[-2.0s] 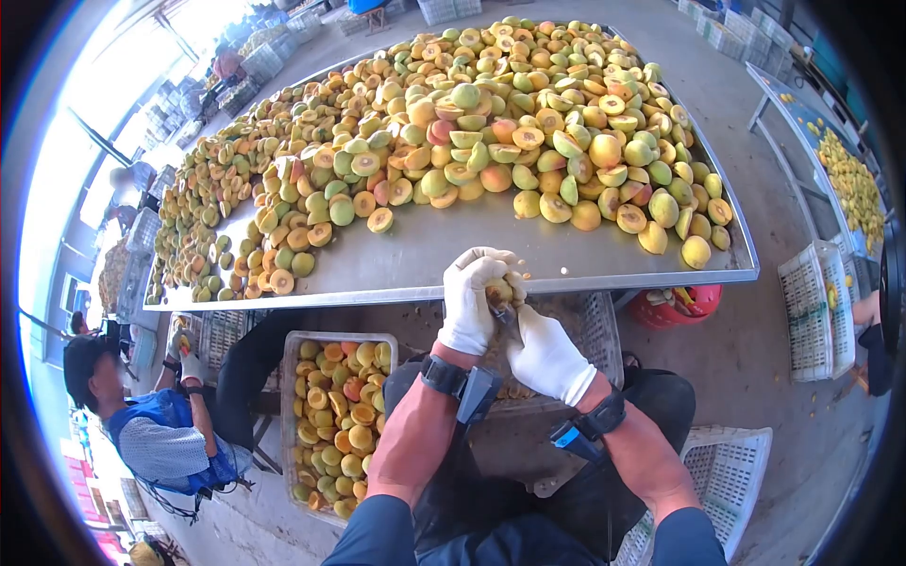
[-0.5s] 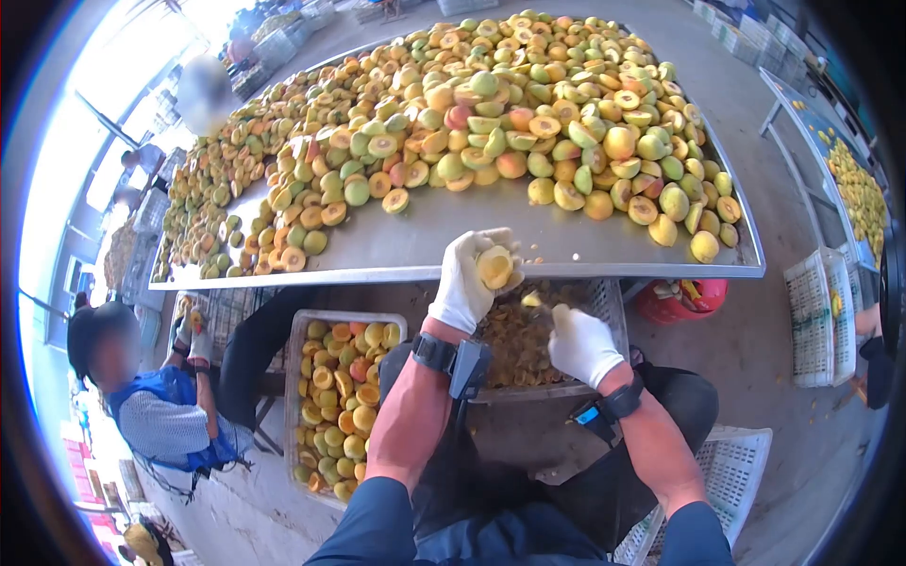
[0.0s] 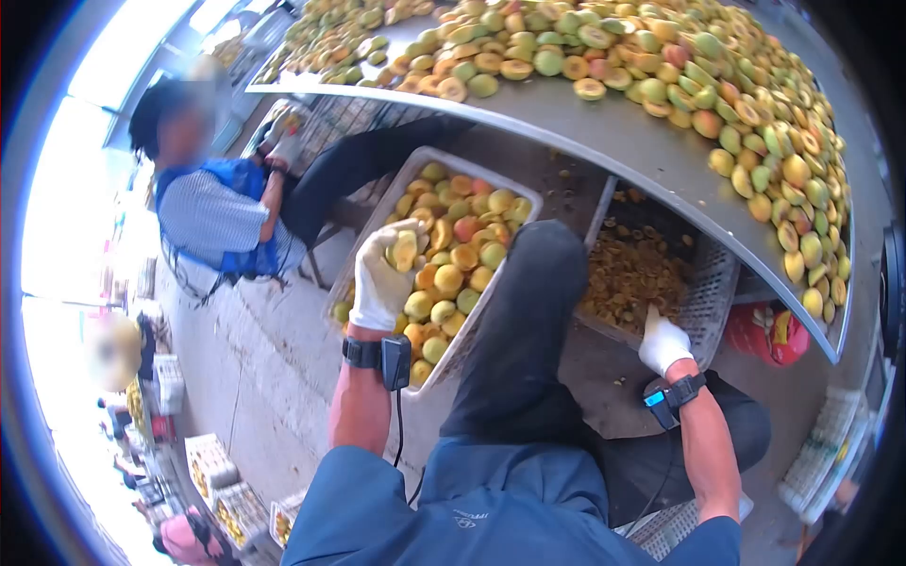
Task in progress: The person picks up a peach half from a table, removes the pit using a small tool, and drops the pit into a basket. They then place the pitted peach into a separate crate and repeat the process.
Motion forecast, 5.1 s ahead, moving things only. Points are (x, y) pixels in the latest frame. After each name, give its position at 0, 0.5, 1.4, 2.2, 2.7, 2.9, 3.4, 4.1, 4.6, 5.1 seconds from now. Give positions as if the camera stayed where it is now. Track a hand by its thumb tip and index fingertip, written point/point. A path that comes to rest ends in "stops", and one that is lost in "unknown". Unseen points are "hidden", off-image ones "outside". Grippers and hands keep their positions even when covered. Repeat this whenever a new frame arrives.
metal pitting tool: (653, 313) (657, 329) (656, 301) (688, 272) (713, 247) (704, 242) (704, 231) (698, 238) (692, 233) (712, 242)
yellow peach half: (403, 250) (440, 315) hidden hidden hidden hidden hidden hidden hidden hidden
yellow peach half: (589, 89) (589, 89) (589, 89) (606, 113) (688, 187) (703, 197) (708, 199) (714, 203) (706, 198) (727, 213)
left hand: (394, 234)/(415, 224) (447, 318)/(435, 310) (496, 160)/(492, 155) (616, 113)/(602, 112) (687, 155)/(707, 185) (700, 166)/(723, 198) (702, 168)/(723, 197) (726, 175)/(727, 193) (706, 174)/(714, 169) (736, 193)/(748, 201)
right hand: (652, 340)/(655, 312) (656, 344)/(659, 324) (660, 319)/(661, 313) (676, 309)/(673, 308) (708, 266)/(718, 255) (699, 258)/(711, 248) (696, 252)/(708, 242) (689, 251)/(697, 244) (687, 249)/(691, 238) (700, 275)/(694, 265)

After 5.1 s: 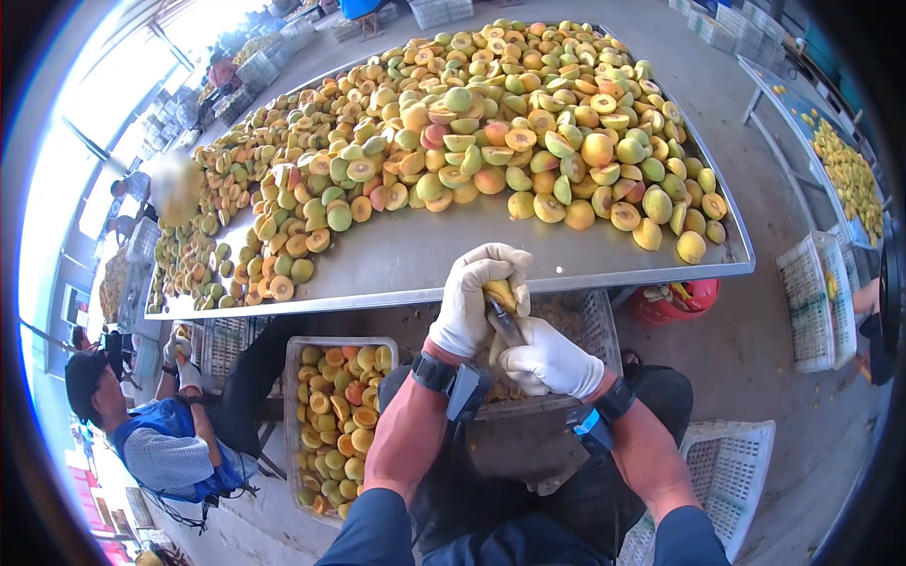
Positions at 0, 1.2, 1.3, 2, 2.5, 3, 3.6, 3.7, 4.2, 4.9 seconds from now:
metal pitting tool: (505, 324) (519, 351) (512, 351) (521, 352) (544, 339) (514, 318) (514, 315) (514, 314) (510, 321) (505, 326)
yellow peach half: hidden hidden hidden hidden (420, 195) (475, 289) (490, 289) (489, 290) (492, 292) (496, 297)
left hand: (502, 265)/(522, 259) (334, 357)/(308, 351) (340, 358)/(310, 350) (399, 233)/(387, 216) (432, 195)/(418, 195) (441, 288)/(476, 253) (472, 262)/(499, 260) (472, 263)/(498, 261) (475, 272)/(494, 268) (492, 272)/(501, 265)
right hand: (507, 363)/(498, 356) (529, 369)/(521, 365) (519, 366)/(512, 359) (536, 364)/(539, 356) (561, 354)/(562, 346) (518, 337)/(521, 323) (514, 331)/(521, 319) (514, 332)/(520, 320) (509, 338)/(513, 324) (506, 342)/(512, 330)

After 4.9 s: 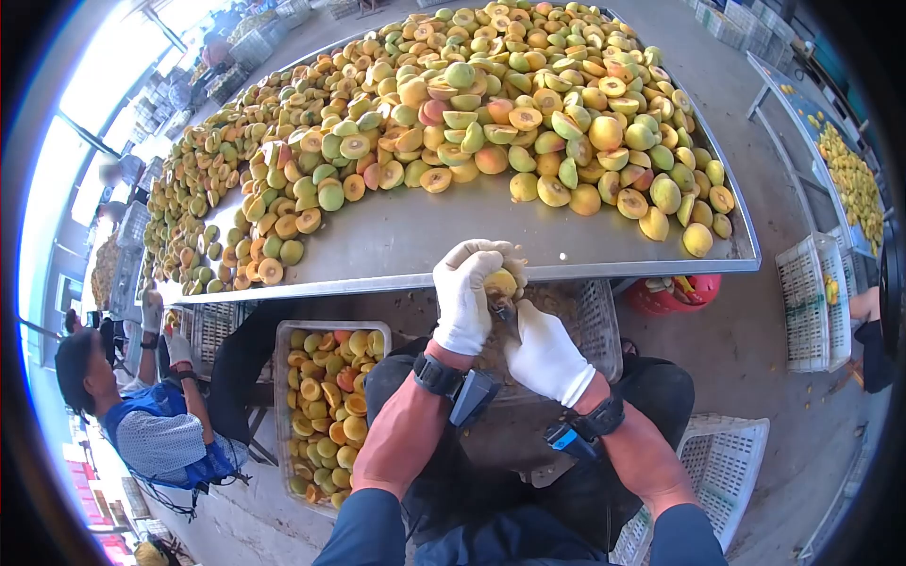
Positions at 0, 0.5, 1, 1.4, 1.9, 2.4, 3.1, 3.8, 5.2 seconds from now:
metal pitting tool: (507, 316) (511, 312) (516, 336) (517, 340) (536, 359) (523, 367) (523, 372) (549, 338) (524, 293)
yellow peach half: (498, 286) (513, 280) (518, 307) (517, 312) (325, 363) (352, 494) hidden hidden hidden
left hand: (495, 258)/(504, 251) (512, 255)/(524, 250) (529, 288)/(542, 290) (529, 292)/(545, 292) (298, 353)/(321, 324) (351, 490)/(346, 496) (362, 471)/(354, 473) (449, 134)/(482, 165) (485, 233)/(520, 244)
right hand: (507, 333)/(514, 321) (505, 339)/(506, 324) (514, 376)/(510, 374) (518, 381)/(513, 382) (544, 366)/(545, 358) (531, 376)/(530, 370) (533, 386)/(535, 376) (570, 353)/(567, 350) (524, 311)/(530, 295)

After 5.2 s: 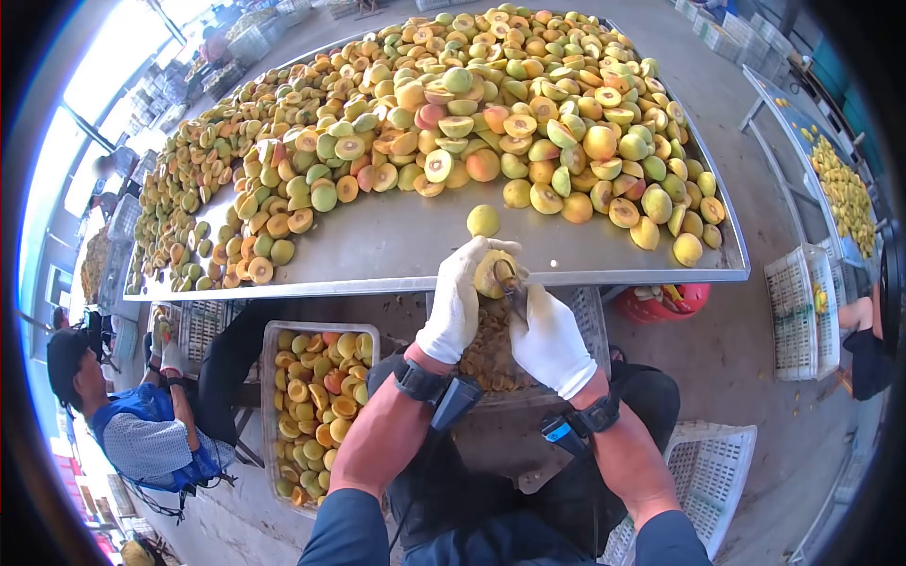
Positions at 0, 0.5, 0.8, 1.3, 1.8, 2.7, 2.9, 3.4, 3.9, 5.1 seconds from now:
metal pitting tool: (515, 299) (506, 310) (501, 321) (496, 318) (517, 336) (538, 360) (558, 363) (515, 353) (527, 346) (501, 307)
yellow-green peach half: (483, 221) (483, 221) (483, 221) (483, 221) (483, 221) (483, 221) (483, 221) (483, 221) (496, 218) (469, 290)
left hand: (479, 238)/(513, 250) (486, 256)/(511, 255) (494, 250)/(507, 254) (501, 247)/(516, 248) (486, 253)/(495, 249) (273, 429)/(261, 429) (286, 417)/(266, 413) (281, 357)/(272, 360) (499, 233)/(498, 209) (455, 248)/(497, 262)
right hand: (515, 317)/(522, 301) (509, 325)/(512, 308) (502, 333)/(505, 316) (496, 355)/(490, 348) (522, 361)/(518, 354) (547, 369)/(547, 359) (557, 372)/(557, 360) (529, 369)/(531, 358) (547, 357)/(544, 353) (507, 326)/(512, 313)

